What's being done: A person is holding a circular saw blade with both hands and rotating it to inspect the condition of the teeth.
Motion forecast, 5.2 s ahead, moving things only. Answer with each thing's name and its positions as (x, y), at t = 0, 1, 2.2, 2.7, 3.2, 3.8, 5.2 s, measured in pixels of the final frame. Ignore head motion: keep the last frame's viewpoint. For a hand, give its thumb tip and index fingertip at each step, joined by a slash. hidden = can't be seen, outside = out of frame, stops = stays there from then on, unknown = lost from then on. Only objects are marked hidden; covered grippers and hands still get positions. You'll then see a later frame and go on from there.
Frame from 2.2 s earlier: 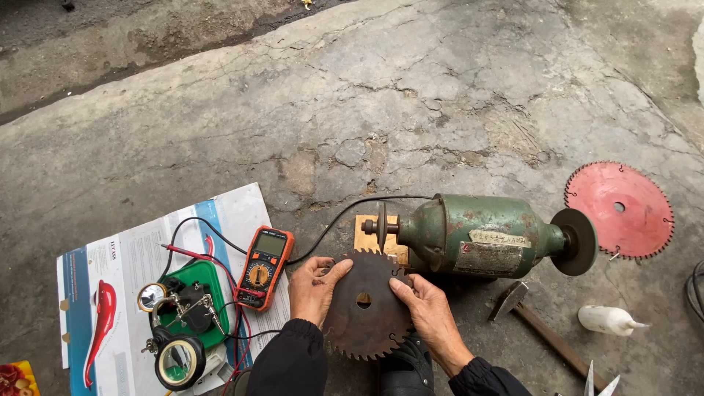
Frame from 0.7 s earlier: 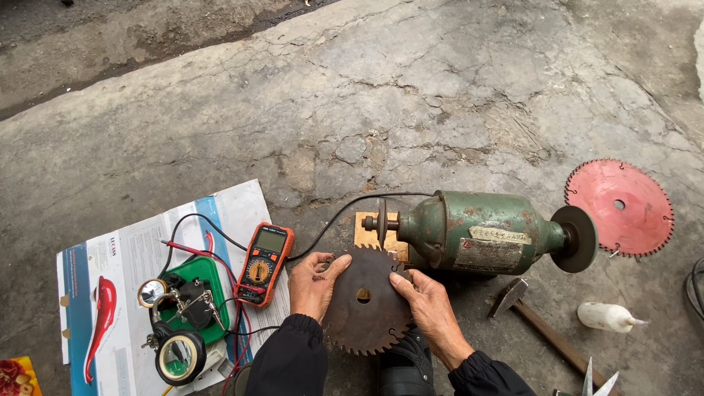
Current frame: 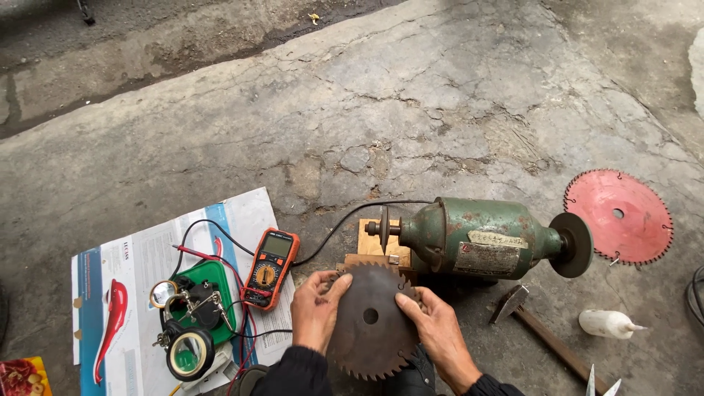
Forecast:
dark circular saw blade: (371, 319) (371, 358) (369, 361) (369, 358) (377, 340) (373, 319) (371, 303)
left hand: (349, 277)/(341, 277) (358, 326)/(354, 315) (356, 329)/(349, 320) (350, 326)/(347, 318) (345, 295)/(345, 289) (353, 274)/(348, 272) (355, 264)/(343, 267)
right hand: (398, 293)/(393, 298) (385, 329)/(371, 309) (383, 332)/(367, 314) (384, 329)/(372, 312) (407, 310)/(403, 314) (407, 302)/(405, 309) (403, 278)/(398, 293)

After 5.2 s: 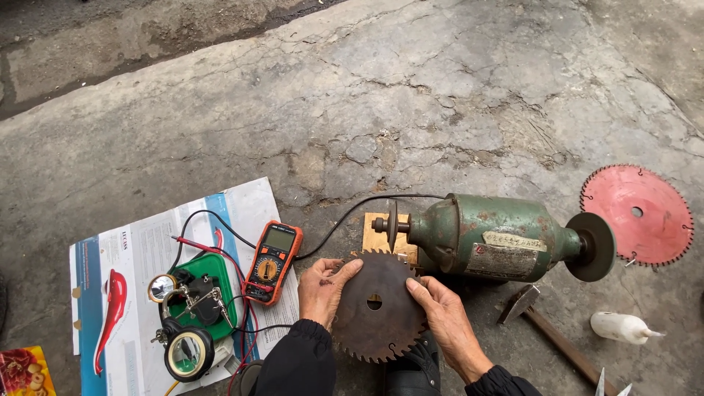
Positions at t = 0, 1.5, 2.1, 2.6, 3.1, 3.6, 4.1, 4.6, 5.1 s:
dark circular saw blade: (375, 305) (373, 303) (372, 302) (372, 302) (373, 302) (372, 301) (372, 300) (373, 304) (384, 355)
left hand: (359, 263)/(346, 266) (359, 261)/(347, 269) (359, 261)/(348, 267) (360, 260)/(348, 267) (359, 259)/(348, 266) (358, 259)/(348, 266) (358, 258)/(347, 265) (359, 260)/(348, 269) (370, 321)/(368, 315)
right hand: (409, 280)/(404, 295) (406, 276)/(399, 289) (406, 275)/(397, 286) (406, 276)/(399, 287) (406, 275)/(401, 288) (405, 275)/(400, 288) (405, 274)/(397, 287) (408, 276)/(395, 282) (408, 309)/(390, 300)

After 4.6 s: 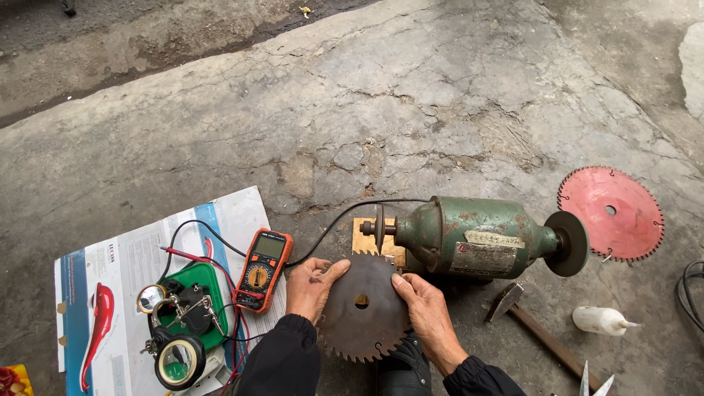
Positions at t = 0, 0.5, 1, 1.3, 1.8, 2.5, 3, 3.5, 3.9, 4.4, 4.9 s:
dark circular saw blade: (362, 305) (373, 351) (370, 361) (370, 359) (370, 359) (362, 322) (364, 309) (364, 306) stops
left hand: (347, 262)/(337, 272) (358, 316)/(356, 312) (357, 324)/(358, 324) (358, 321)/(360, 324) (359, 321)/(358, 322) (341, 281)/(333, 284) (347, 270)/(336, 276) (348, 265)/(337, 270) stops
right hand: (395, 276)/(383, 282) (396, 307)/(378, 300) (388, 316)/(369, 314) (388, 317)/(367, 317) (386, 319)/(366, 317) (394, 292)/(385, 299) (394, 280)/(385, 285) (394, 277)/(387, 288) (394, 277)/(387, 289) (393, 276)/(389, 291) (393, 276)/(394, 295)

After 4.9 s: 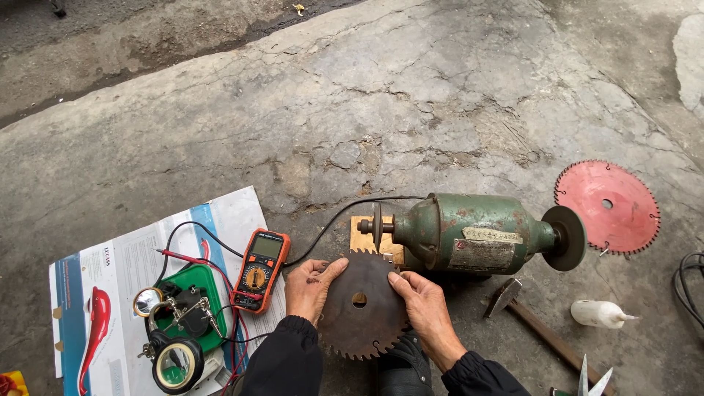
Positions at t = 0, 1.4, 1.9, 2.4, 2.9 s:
dark circular saw blade: (360, 303) (359, 301) (360, 306) (370, 356) (369, 372)
left hand: (344, 262)/(334, 271) (343, 260)/(333, 269) (344, 264)/(333, 272) (353, 339)/(348, 323) (355, 345)/(351, 330)
right hand: (391, 273)/(392, 293) (390, 273)/(388, 291) (392, 275)/(387, 293) (394, 311)/(376, 303) (390, 329)/(365, 324)

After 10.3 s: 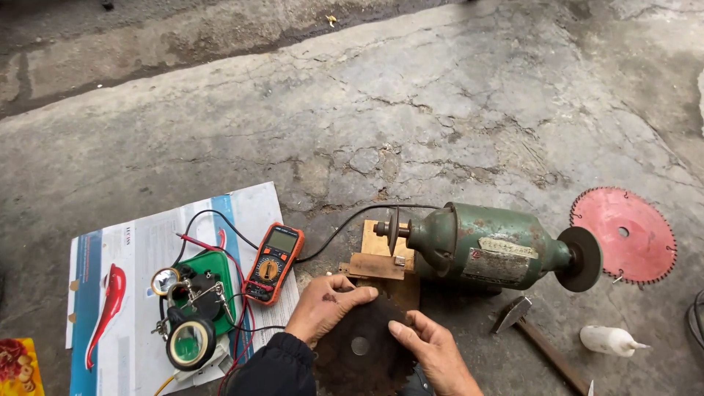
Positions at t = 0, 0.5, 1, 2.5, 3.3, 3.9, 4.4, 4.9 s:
dark circular saw blade: (361, 345) (348, 360) (327, 374) (337, 324) (238, 327) (226, 341) (231, 344) (277, 313)
left hand: (376, 291)/(352, 303) (358, 309)/(331, 319) (335, 321)/(308, 335) (355, 268)/(334, 279) (244, 246)/(206, 277) (231, 259)/(213, 285) (240, 262)/(209, 293) (302, 241)/(270, 260)
right hand: (393, 324)/(395, 328) (406, 293)/(408, 272) (400, 294)/(405, 269) (457, 363)/(453, 371) (418, 309)/(420, 308) (415, 308)/(417, 303) (415, 310)/(416, 304) (427, 309)/(425, 311)

